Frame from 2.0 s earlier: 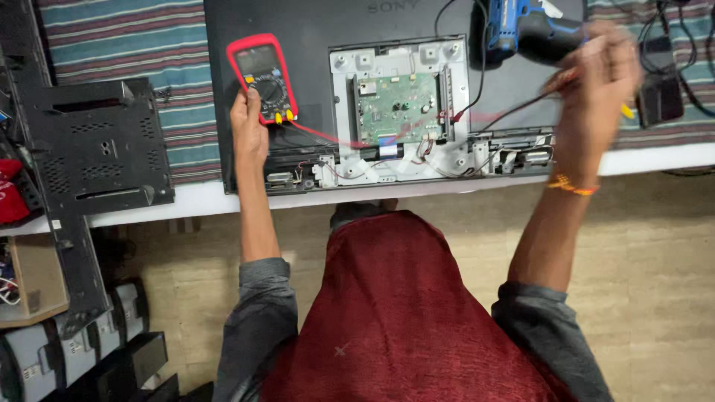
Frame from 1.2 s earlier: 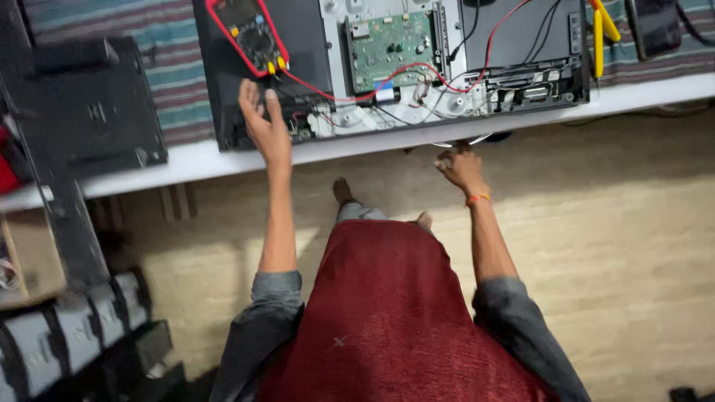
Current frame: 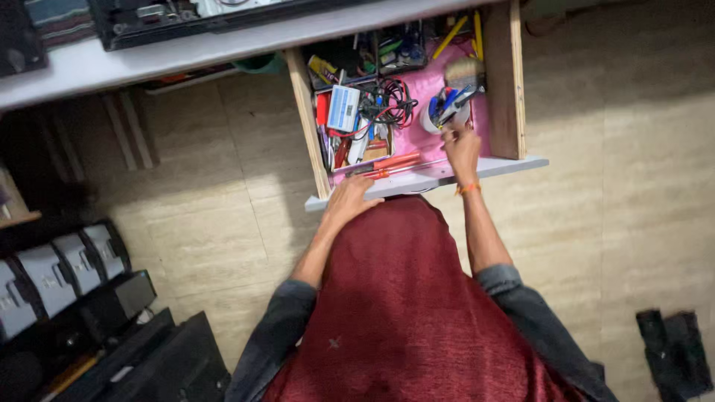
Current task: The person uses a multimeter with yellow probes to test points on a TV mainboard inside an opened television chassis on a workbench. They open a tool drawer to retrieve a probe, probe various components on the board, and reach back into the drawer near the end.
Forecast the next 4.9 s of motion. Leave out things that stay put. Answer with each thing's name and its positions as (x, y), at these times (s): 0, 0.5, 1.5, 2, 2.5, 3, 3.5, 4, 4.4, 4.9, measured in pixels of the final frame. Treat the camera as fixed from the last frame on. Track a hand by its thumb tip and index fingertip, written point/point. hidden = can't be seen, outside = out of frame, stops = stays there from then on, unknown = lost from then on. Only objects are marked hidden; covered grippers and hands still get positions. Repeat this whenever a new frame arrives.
wooden tool drawer with pink lining: (411, 112) (411, 119) (398, 98) (387, 75) hidden hidden hidden hidden hidden hidden
silver metal tweezers: hidden hidden (456, 69) (673, 62) outside hidden hidden hidden hidden hidden
left hand: (386, 200)/(377, 180) (389, 217)/(384, 196) (377, 172)/(369, 136) (362, 117)/(355, 93) (424, 85)/(421, 78) (454, 74)/(454, 69) (503, 39)/(497, 32) (338, 8)/(336, 3) (349, 4)/outside (375, 95)/(376, 86)
right hand: (438, 119)/(440, 118) (441, 100)/(443, 85) (462, 64)/(465, 64) (660, 81)/(664, 81) outside outside outside outside outside (383, 83)/(389, 76)

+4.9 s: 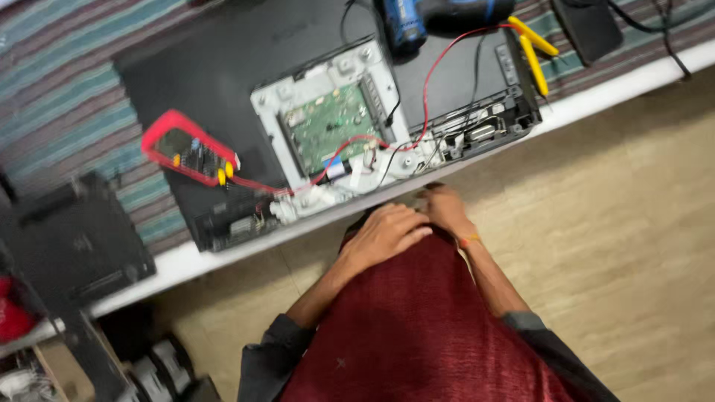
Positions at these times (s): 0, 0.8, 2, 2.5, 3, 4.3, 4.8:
wooden tool drawer with pink lining: hidden (439, 175) (453, 232) (451, 230) (435, 211) (446, 199) (446, 199)
black tweezers: hidden hidden (489, 212) (533, 228) (531, 187) outside hidden
left hand: (427, 234)/(425, 224) (441, 249)/(431, 235) (463, 304)/(451, 283) (458, 305)/(446, 283) (434, 277)/(426, 255) (692, 140)/(678, 138) outside/(706, 134)
right hand: (419, 194)/(421, 185) (418, 223)/(420, 211) (480, 212)/(490, 208) (544, 220)/(536, 213) (551, 184)/(545, 182) outside outside

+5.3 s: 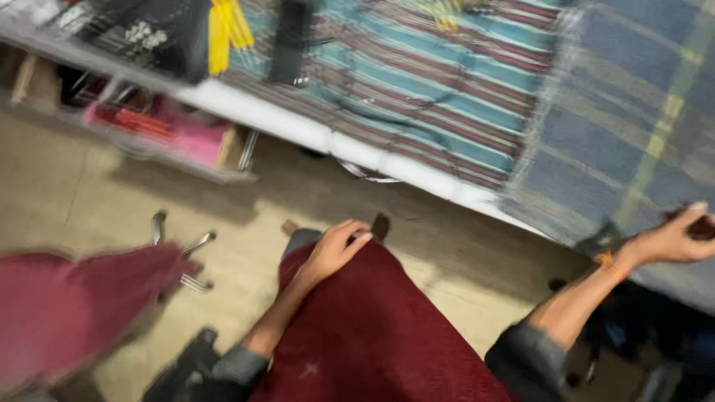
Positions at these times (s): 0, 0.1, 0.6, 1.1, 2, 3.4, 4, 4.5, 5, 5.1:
yellow probe with red lead: (218, 45) (218, 45) (218, 45) (218, 45) (218, 45) (218, 45) (218, 45) (220, 23) (222, 2) outside
yellow probe with black lead: (238, 22) (238, 22) (238, 22) (238, 22) (238, 22) (238, 22) (329, 91) hidden hidden hidden
wooden tool drawer with pink lining: (140, 125) (140, 125) (140, 125) (140, 110) (165, 136) (93, 71) hidden hidden hidden hidden
silver metal tweezers: (693, 217) (585, 178) (198, 110) hidden hidden hidden hidden hidden hidden hidden
left hand: (366, 237)/(366, 228) (349, 230)/(348, 222) (217, 217)/(218, 209) (190, 159)/(182, 147) (120, 172)/(114, 141) (33, 44)/(27, 28) (52, 29)/(51, 16) outside outside outside
right hand: (700, 199)/outside (584, 171)/(624, 165) (182, 87)/(184, 101) (205, 125)/(210, 130) (222, 121)/(210, 120) (203, 40)/(207, 37) (330, 108)/(342, 107) unknown

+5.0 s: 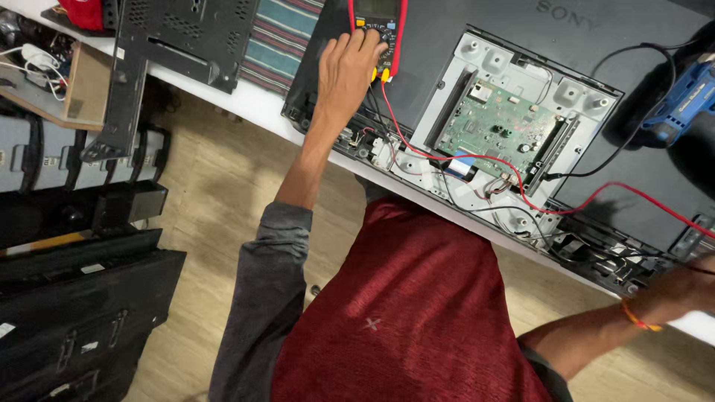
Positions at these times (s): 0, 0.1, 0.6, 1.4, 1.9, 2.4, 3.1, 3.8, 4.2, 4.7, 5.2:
yellow probe with red lead: (709, 213) (710, 209) (695, 205) (675, 203) (672, 198) (669, 202) (666, 200) (658, 198) (654, 204) (639, 202) (637, 202)
yellow probe with black lead: hidden hidden (684, 189) (681, 192) (673, 187) (672, 193) (671, 189) (659, 188) (654, 194) (638, 190) (636, 190)
left hand: (384, 46)/(372, 46) (383, 45)/(371, 46) (375, 30)/(374, 53) (360, 18)/(351, 29) (388, 42)/(375, 32) (383, 53)/(364, 27) (386, 45)/(370, 23) (388, 29)/(375, 37) (387, 41)/(385, 18) (395, 17)/(374, 15) (394, 19)/(386, 8)

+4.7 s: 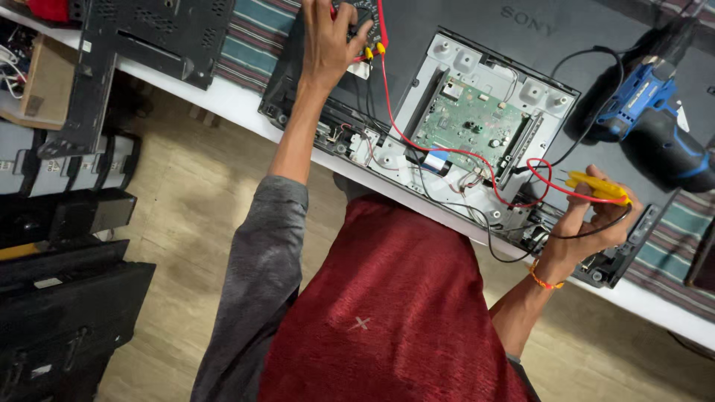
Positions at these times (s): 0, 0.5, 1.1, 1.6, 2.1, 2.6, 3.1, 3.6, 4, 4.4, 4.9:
yellow probe with red lead: (599, 191) (597, 190) (478, 220) (380, 137) (430, 191) (522, 228) (519, 239) (488, 236) stops
yellow probe with black lead: (598, 183) (596, 182) (495, 213) (532, 200) (459, 194) (347, 150) (385, 114) (384, 108) (384, 103) (388, 106) (390, 104)
left hand: (370, 21)/(350, 18) (370, 23)/(362, 12) (478, 193)/(488, 174) (412, 137)/(414, 124) (439, 212)/(447, 202) (377, 144)/(355, 141) (400, 113)/(399, 100) (399, 109)/(397, 96) (401, 103)/(398, 95) (404, 107)/(404, 98) (406, 105)/(406, 97)
right hand: (586, 186)/(608, 187) (585, 184)/(606, 186) (480, 209)/(491, 205) (512, 191)/(531, 197) (429, 216)/(443, 175) (536, 207)/(543, 202) (515, 213)/(525, 200) (486, 203)/(495, 203) (489, 199)/(497, 197) (486, 205)/(492, 206) (487, 200)/(493, 204)

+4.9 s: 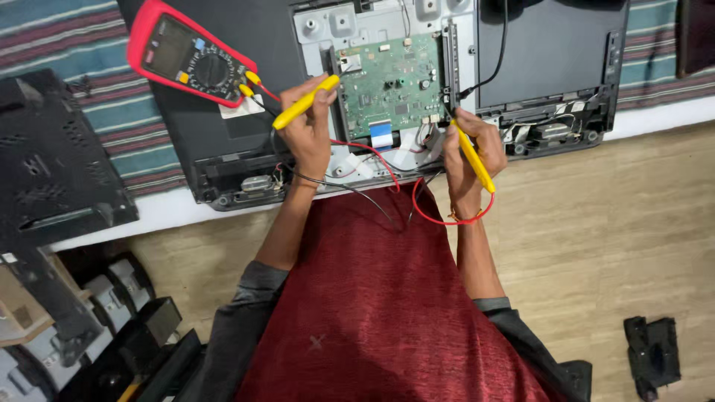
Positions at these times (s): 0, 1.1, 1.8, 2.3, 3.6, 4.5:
yellow probe with red lead: (473, 156) (491, 137) (480, 141) (477, 143) (479, 147) (473, 142)
yellow probe with black lead: (306, 102) (320, 81) (309, 85) (305, 87) (311, 86) (302, 90)
left hand: (320, 92)/(315, 82) (332, 74)/(329, 65) (324, 77)/(322, 70) (322, 79)/(318, 71) (326, 77)/(325, 70) (318, 79)/(313, 74)
right hand: (453, 125)/(461, 125) (468, 110)/(473, 103) (461, 114)/(466, 111) (458, 116)/(463, 110) (460, 116)/(465, 114) (453, 113)/(459, 111)

